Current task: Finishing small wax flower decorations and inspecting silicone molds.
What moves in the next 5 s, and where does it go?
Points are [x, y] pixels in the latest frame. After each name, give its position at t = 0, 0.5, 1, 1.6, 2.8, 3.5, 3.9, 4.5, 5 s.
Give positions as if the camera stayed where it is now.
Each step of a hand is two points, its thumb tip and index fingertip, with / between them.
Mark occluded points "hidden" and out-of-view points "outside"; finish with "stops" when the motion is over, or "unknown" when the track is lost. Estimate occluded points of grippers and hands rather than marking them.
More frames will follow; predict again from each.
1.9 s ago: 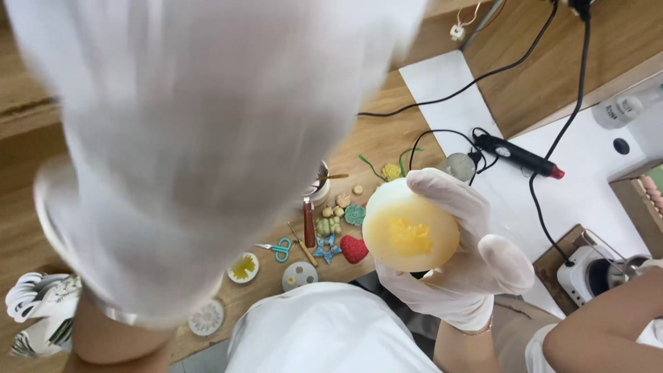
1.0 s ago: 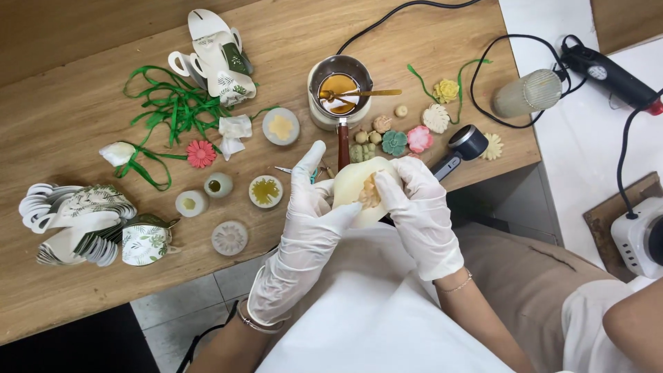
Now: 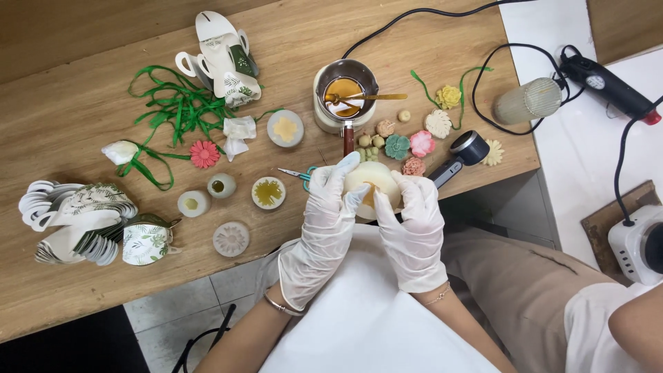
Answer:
cream silicone mold with wax flower: [371, 190] [358, 211] [381, 199] [354, 204] [365, 183] [382, 169] [371, 183] [365, 192] [363, 195]
left hand: [364, 187]/[354, 158] [337, 185]/[351, 186] [367, 202]/[357, 166] [350, 198]/[352, 182] [336, 161]/[349, 161] [333, 148]/[354, 147] [334, 140]/[357, 152] [336, 140]/[350, 164] [342, 140]/[361, 165]
right hand: [380, 194]/[395, 175] [384, 203]/[368, 201] [402, 191]/[381, 179] [371, 221]/[372, 215] [390, 200]/[387, 178] [411, 179]/[384, 152] [399, 189]/[380, 158] [387, 201]/[378, 172] [379, 207]/[367, 175]

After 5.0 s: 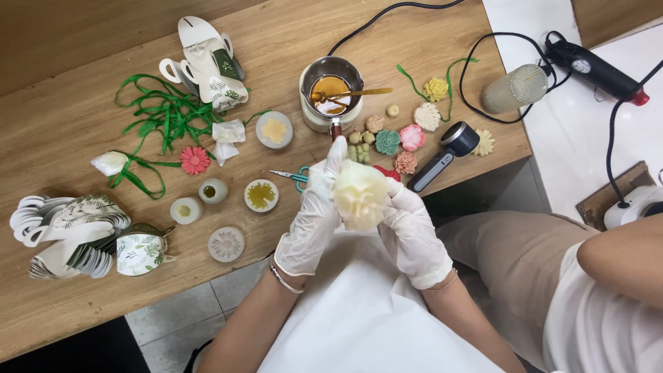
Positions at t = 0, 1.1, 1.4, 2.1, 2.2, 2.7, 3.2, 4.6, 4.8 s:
cream silicone mold with wax flower: [360, 195] [357, 174] [350, 160] [358, 169] [357, 171] [348, 171] [355, 180] [353, 189] [358, 188]
left hand: [339, 140]/[358, 165] [325, 132]/[356, 144] [314, 127]/[348, 133] [322, 133]/[350, 137] [323, 134]/[349, 140] [314, 135]/[344, 147] [326, 131]/[367, 161] [324, 140]/[344, 169] [324, 137]/[347, 165]
right hand: [376, 206]/[364, 175] [390, 176]/[386, 162] [398, 179]/[415, 153] [375, 186]/[374, 164] [369, 192]/[371, 169] [368, 200]/[371, 177] [392, 200]/[409, 170] [367, 205]/[373, 196] [381, 199]/[379, 192]

